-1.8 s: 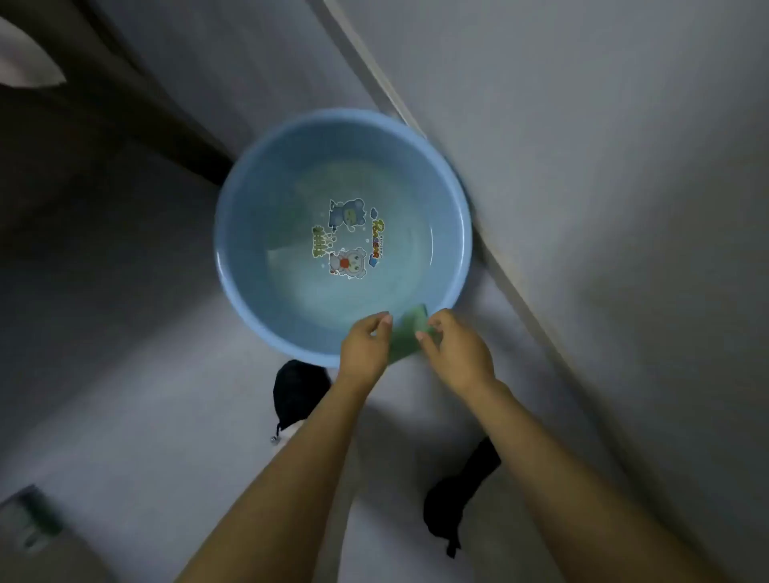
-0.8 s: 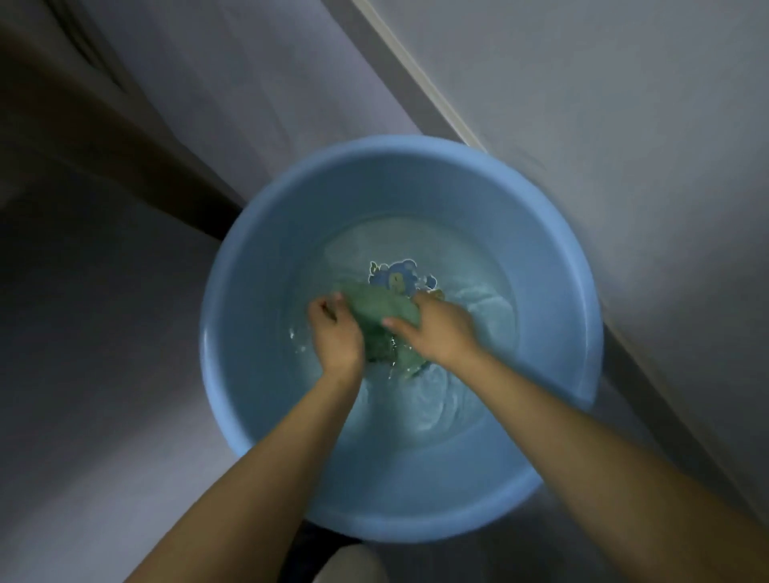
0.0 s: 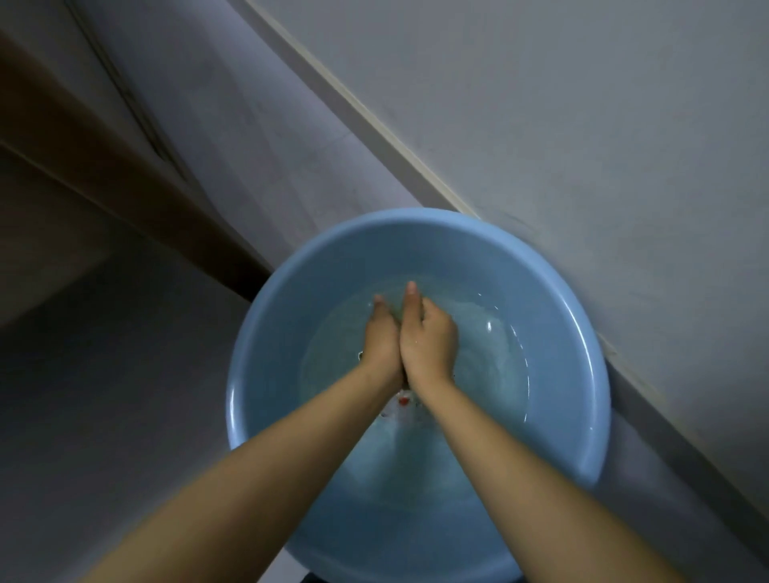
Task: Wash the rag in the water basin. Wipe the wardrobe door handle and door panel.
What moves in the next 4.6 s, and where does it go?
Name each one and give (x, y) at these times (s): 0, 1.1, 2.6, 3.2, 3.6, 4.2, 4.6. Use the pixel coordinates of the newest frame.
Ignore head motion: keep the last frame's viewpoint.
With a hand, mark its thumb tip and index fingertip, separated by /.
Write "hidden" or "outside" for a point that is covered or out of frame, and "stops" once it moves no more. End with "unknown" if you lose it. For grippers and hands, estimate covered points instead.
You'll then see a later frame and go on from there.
green rag: hidden (415, 317) hidden hidden (432, 303) hidden hidden
left hand: (381, 294)/(410, 310) (407, 269)/(403, 298) (398, 277)/(411, 307) (405, 286)/(413, 328) (416, 278)/(430, 273) unknown
right hand: (410, 283)/(404, 326) (427, 275)/(420, 289) (425, 282)/(416, 311) (425, 280)/(402, 317) (448, 268)/(442, 268) unknown

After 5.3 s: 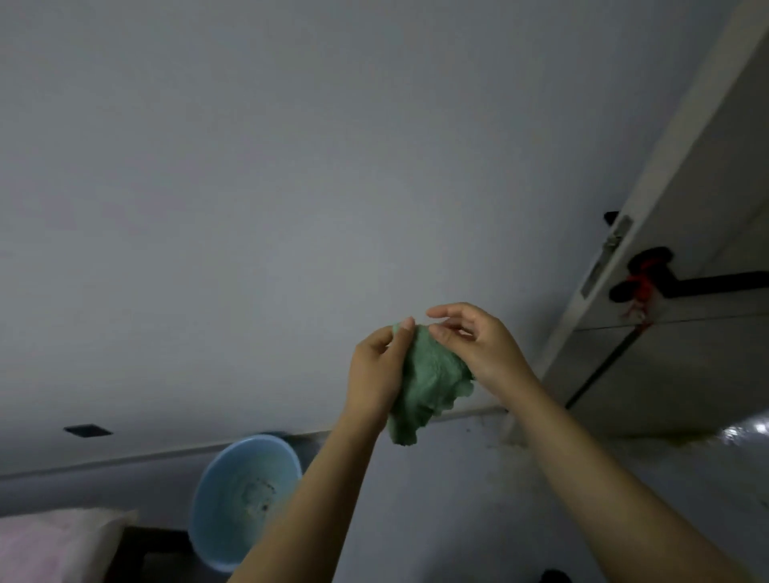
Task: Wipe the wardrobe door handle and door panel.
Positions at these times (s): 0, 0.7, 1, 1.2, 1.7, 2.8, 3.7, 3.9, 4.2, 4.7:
green rag: (425, 379) (680, 295) (654, 280) (649, 274) (650, 273) (667, 278) (706, 308) (711, 316) (705, 311) (651, 279)
wood-grain door with black handles: (679, 282) (679, 282) (679, 282) (679, 282) outside outside outside outside outside outside
left hand: (404, 321)/(410, 355) (653, 262)/(658, 280) (641, 266)/(647, 276) (615, 251)/(606, 261) (624, 240)/(633, 231) (621, 241)/(628, 235) (621, 240)/(626, 234) (622, 240)/(626, 233) (621, 240)/(626, 232) (620, 244)/(627, 239)
right hand: (417, 327)/(417, 317) (688, 265)/(703, 243) (684, 264)/(670, 265) (648, 261)/(655, 279) (650, 263)/(659, 296) (680, 263)/(701, 299) (736, 263)/(716, 287) (723, 263)/(714, 290) (752, 262)/(709, 280) (667, 268)/(666, 294)

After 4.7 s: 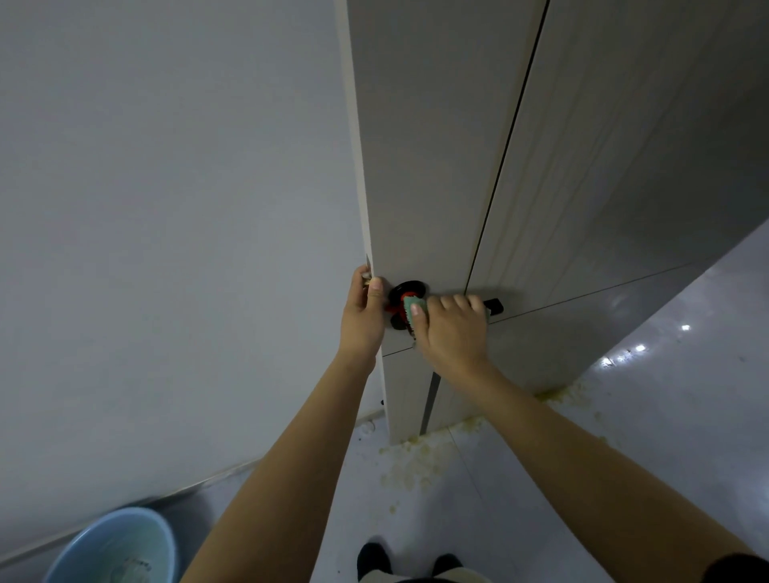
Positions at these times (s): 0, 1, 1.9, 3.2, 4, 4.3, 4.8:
green rag: (415, 309) (420, 325) (449, 321) hidden outside outside outside
wood-grain door with black handles: (523, 198) (521, 195) (535, 182) (552, 227) outside outside outside
left hand: (375, 280)/(386, 272) (376, 276)/(389, 262) (375, 275)/(390, 262) (407, 325)/(403, 324) outside outside outside
right hand: (419, 300)/(435, 319) (421, 339)/(419, 303) (442, 328)/(417, 301) (463, 345)/(474, 361) outside outside outside

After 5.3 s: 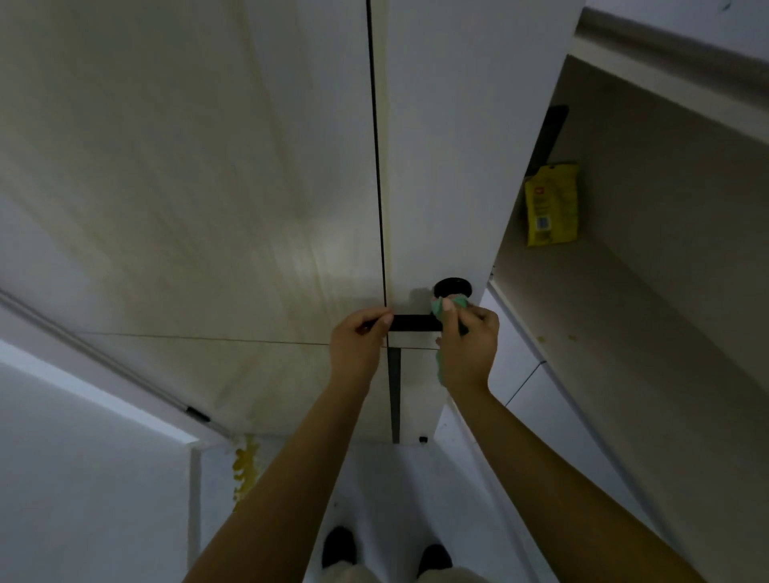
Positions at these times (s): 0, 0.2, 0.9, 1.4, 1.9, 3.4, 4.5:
green rag: (447, 309) (431, 334) (449, 280) (449, 318) (408, 304) (438, 337) (446, 305)
wood-grain door with black handles: (294, 216) (292, 204) (281, 190) (286, 191) (280, 193) (291, 189) (275, 195)
left hand: (387, 315)/(390, 308) (389, 307)/(387, 297) (386, 293)/(392, 291) (367, 288)/(379, 298) (371, 292)/(379, 297) (407, 289)/(394, 295) (352, 292)/(366, 305)
right hand: (443, 304)/(442, 306) (447, 287)/(460, 294) (456, 275)/(455, 284) (378, 290)/(395, 307) (413, 283)/(423, 301) (459, 272)/(458, 293) (365, 289)/(383, 313)

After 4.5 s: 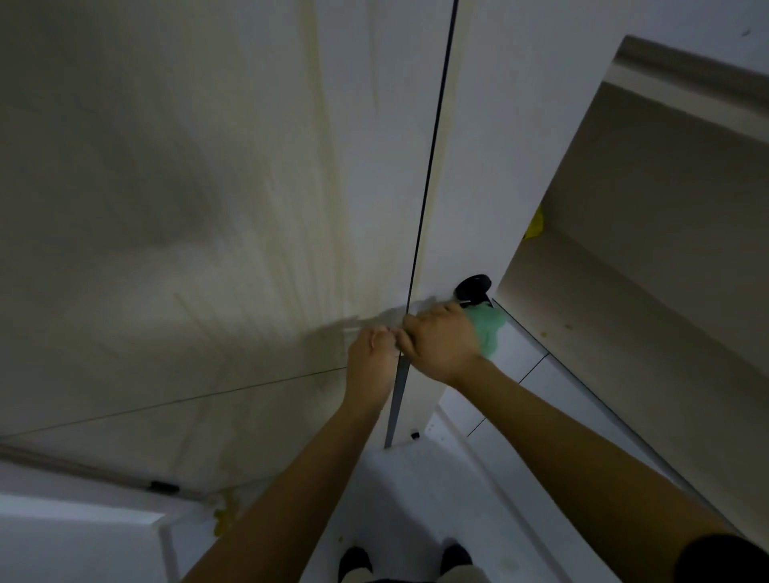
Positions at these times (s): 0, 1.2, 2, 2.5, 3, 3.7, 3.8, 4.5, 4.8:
green rag: (484, 326) (501, 387) (632, 506) outside hidden hidden hidden hidden hidden
wood-grain door with black handles: (282, 234) (305, 245) (328, 342) (266, 534) outside hidden hidden hidden hidden
left hand: (381, 328)/(400, 340) (437, 331)/(417, 334) (468, 576)/(409, 555) outside unknown
right hand: (394, 323)/(414, 343) (487, 304)/(485, 332) (620, 529)/(589, 454) outside unknown

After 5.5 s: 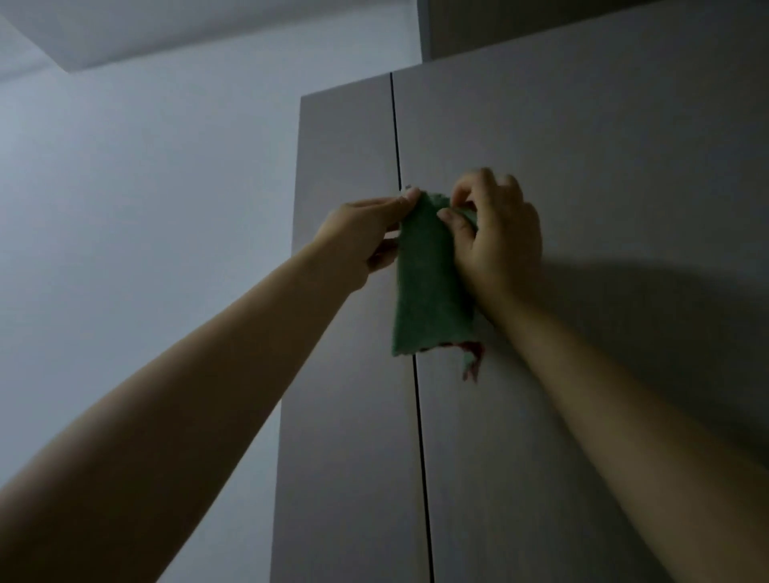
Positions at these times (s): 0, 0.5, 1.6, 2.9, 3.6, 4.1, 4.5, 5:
green rag: (433, 281) (399, 223) (372, 223) (402, 186) (409, 219) (455, 171) (441, 166) (466, 211)
left hand: (420, 192)/(412, 214) (377, 154)/(363, 169) (328, 173)/(326, 216) (326, 181)/(319, 218) (326, 193)/(317, 239) (357, 197)/(354, 177) (373, 188)/(352, 174) (379, 188)/(356, 173)
right hand: (447, 202)/(456, 201) (387, 167)/(396, 160) (351, 197)/(380, 164) (376, 159)/(367, 128) (388, 196)/(385, 160) (444, 144)/(449, 112) (426, 144)/(427, 112) (447, 189)/(437, 153)

